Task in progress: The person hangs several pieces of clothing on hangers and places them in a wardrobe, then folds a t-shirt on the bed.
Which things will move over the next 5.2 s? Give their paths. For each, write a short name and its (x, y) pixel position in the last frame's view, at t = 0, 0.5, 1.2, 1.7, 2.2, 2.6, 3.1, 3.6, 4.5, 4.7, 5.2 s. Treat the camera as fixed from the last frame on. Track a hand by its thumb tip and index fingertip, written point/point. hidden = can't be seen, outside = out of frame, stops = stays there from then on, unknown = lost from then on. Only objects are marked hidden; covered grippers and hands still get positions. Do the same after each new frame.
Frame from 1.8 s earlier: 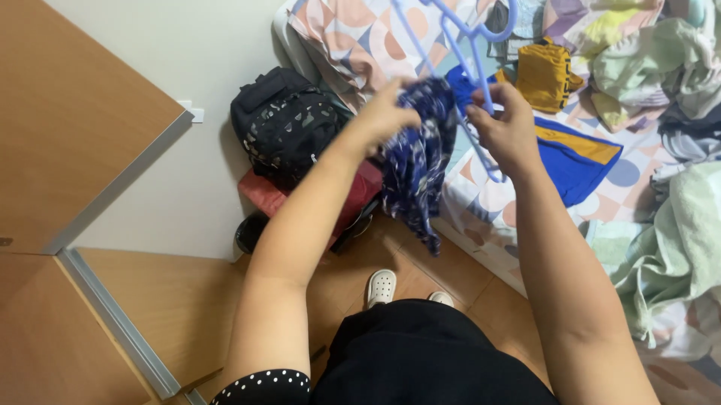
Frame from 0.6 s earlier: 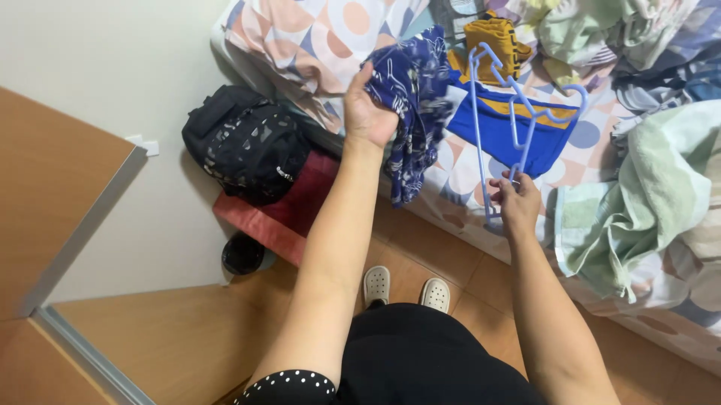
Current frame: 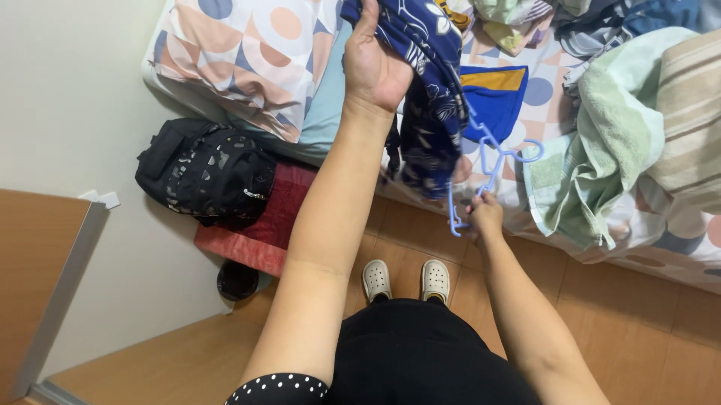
navy floral garment: (430, 96) (413, 90) (414, 90) (407, 137) (411, 147) (385, 133) (387, 123) (383, 101) (377, 113) (374, 94) (359, 117)
light blue plastic hanger: (484, 152) (497, 121) (489, 55) (423, 19) (397, 34) (390, 32) outside (406, 11) (393, 30) (415, 3) (366, 52)
left hand: outside (331, 37)/(359, 25) (448, 110)/(449, 105) (391, 127)/(382, 116) (364, 96)/(355, 98) (298, 56)/(291, 67) (330, 95)/(306, 87) (426, 123)/(429, 108) (432, 138)/(441, 99) (425, 139)/(421, 114) (432, 146)/(438, 138)
right hand: (476, 194)/(475, 188) (491, 168)/(488, 159) (458, 133)/(461, 115) (465, 113)/(463, 88) (494, 111)/(482, 79) (491, 114)/(476, 84) (475, 91)/(467, 65) (449, 95)/(448, 71) (437, 106)/(435, 86) (449, 96)/(449, 73) (432, 124)/(426, 103)

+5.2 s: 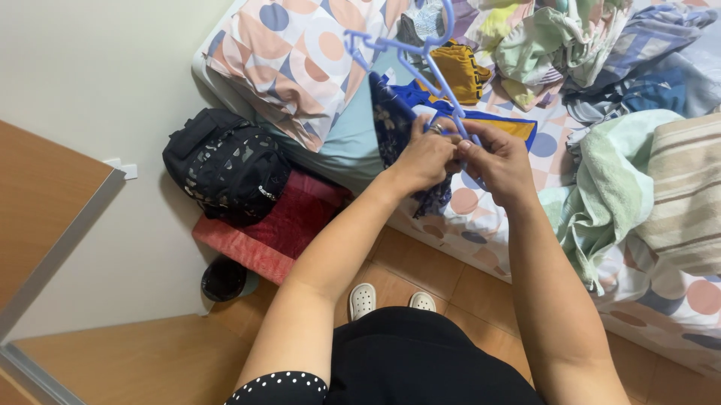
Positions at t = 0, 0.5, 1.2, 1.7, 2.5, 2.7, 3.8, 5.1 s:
navy floral garment: (397, 129) (395, 143) (395, 160) (407, 171) (393, 167) (377, 160) (369, 154) (4, 313)
light blue plastic hanger: (419, 72) (414, 75) (394, 92) (397, 97) (388, 105) (391, 111) (356, 67) outside
left hand: (457, 165)/(464, 159) (457, 167)/(463, 156) (476, 188)/(471, 174) (358, 123)/(352, 125) (329, 101)/(330, 103) (314, 99)/(315, 101) (386, 142)/(383, 126) (92, 211)/(80, 205)
right hand: (465, 141)/(461, 124) (482, 144)/(474, 131) (463, 152)/(460, 141) (470, 157)/(462, 145) (469, 165)/(458, 154) (473, 172)/(463, 160) (442, 117)/(430, 109) (83, 184)/(71, 182)

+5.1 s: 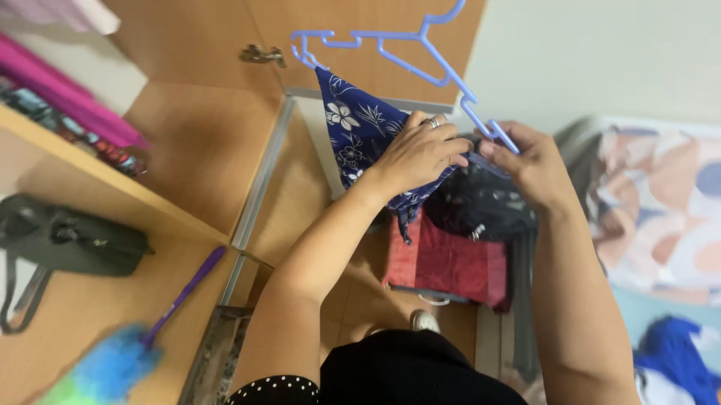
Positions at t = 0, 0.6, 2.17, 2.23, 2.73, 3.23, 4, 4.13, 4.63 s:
navy floral garment: (366, 141) (281, 135) hidden hidden outside outside hidden hidden hidden
light blue plastic hanger: (415, 62) (291, 19) hidden hidden hidden hidden hidden hidden hidden
left hand: (466, 162)/(467, 151) (381, 108)/(373, 95) outside outside outside outside (476, 288)/(486, 278) (533, 348)/(541, 341) outside
right hand: (488, 146)/(483, 134) (406, 83)/(397, 91) unknown

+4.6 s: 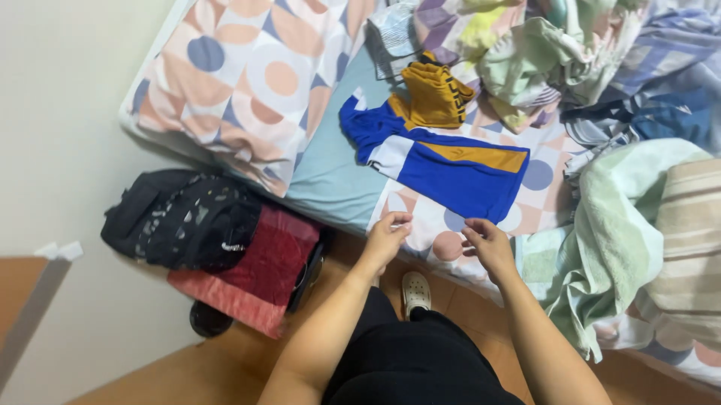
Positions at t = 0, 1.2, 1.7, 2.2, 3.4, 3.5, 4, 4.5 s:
blue, white and yellow t-shirt: (439, 163) (458, 144) (516, 126) (494, 96) (468, 176) (468, 174) (465, 179) (466, 171)
pale green towel: (608, 231) hidden outside hidden hidden hidden hidden hidden
left hand: (411, 226)/(413, 218) (430, 147)/(430, 149) (478, 133)/(489, 127) (402, 88)/(409, 78) (368, 150)/(358, 150) (366, 148)/(359, 148) (366, 171)/(361, 169) (354, 143)/(353, 145)

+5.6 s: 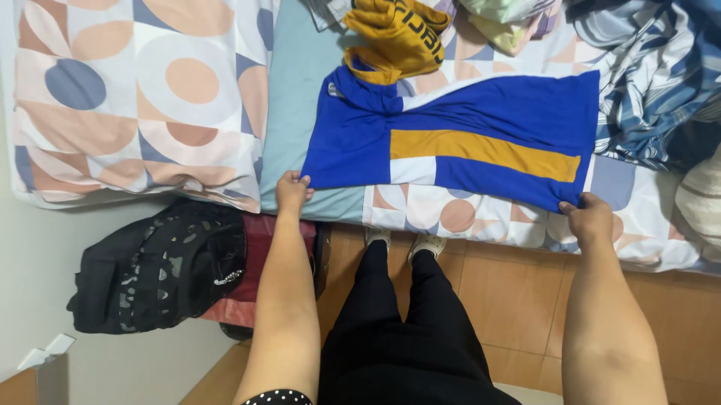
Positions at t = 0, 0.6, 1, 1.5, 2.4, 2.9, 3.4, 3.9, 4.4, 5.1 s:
blue, white and yellow t-shirt: (451, 137) (451, 146) (455, 142) (433, 138) (426, 136) (433, 135) (443, 136) (449, 128) (455, 124) (467, 125)
left hand: (309, 176)/(306, 174) (318, 181)/(305, 179) (350, 169)/(354, 169) (311, 174)/(311, 174) (301, 180)/(298, 174) (299, 183)/(299, 176) (352, 186)/(349, 183) (357, 180)/(351, 175) (404, 189)/(402, 187) (453, 126)/(458, 115)
right hand: (561, 201)/(578, 194) (484, 175)/(491, 157) (369, 117)/(370, 108) (339, 98)/(331, 85) (377, 132)/(380, 123) (397, 190)/(416, 172) (405, 143)/(425, 134) (413, 129)/(421, 127) (513, 176)/(524, 172) (586, 123)/(604, 108)

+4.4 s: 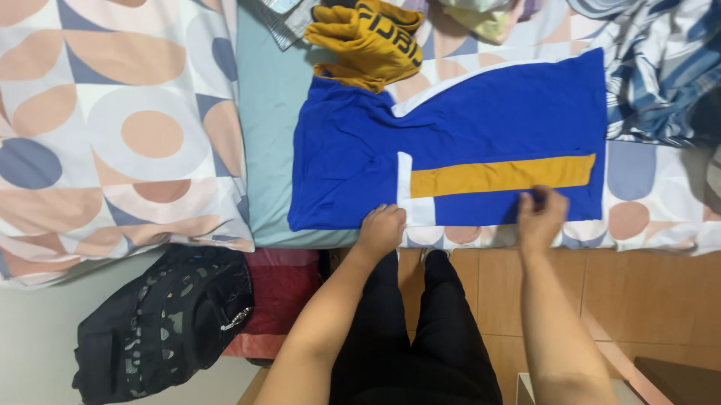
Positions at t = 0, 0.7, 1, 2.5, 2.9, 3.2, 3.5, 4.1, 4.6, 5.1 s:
blue, white and yellow t-shirt: (451, 146) (465, 147) (465, 155) (477, 176) (454, 178) (446, 170) (447, 176) (448, 173) (456, 174) (457, 173)
left hand: (405, 225)/(402, 223) (449, 150)/(453, 137) (406, 125)/(415, 108) (327, 142)/(320, 120) (336, 130)/(335, 119) (320, 133)/(321, 125) (297, 129)/(308, 123) (327, 151)/(334, 154) (327, 143)/(335, 134) (339, 131)/(331, 132)
right hand: (525, 194)/(537, 189) (602, 127)/(623, 108) (592, 97)/(594, 45) (412, 131)/(416, 112) (383, 101)/(388, 104) (378, 141)/(389, 136) (334, 224)/(330, 208) (323, 233)/(318, 225) (412, 154)/(427, 147) (398, 164)/(411, 160)

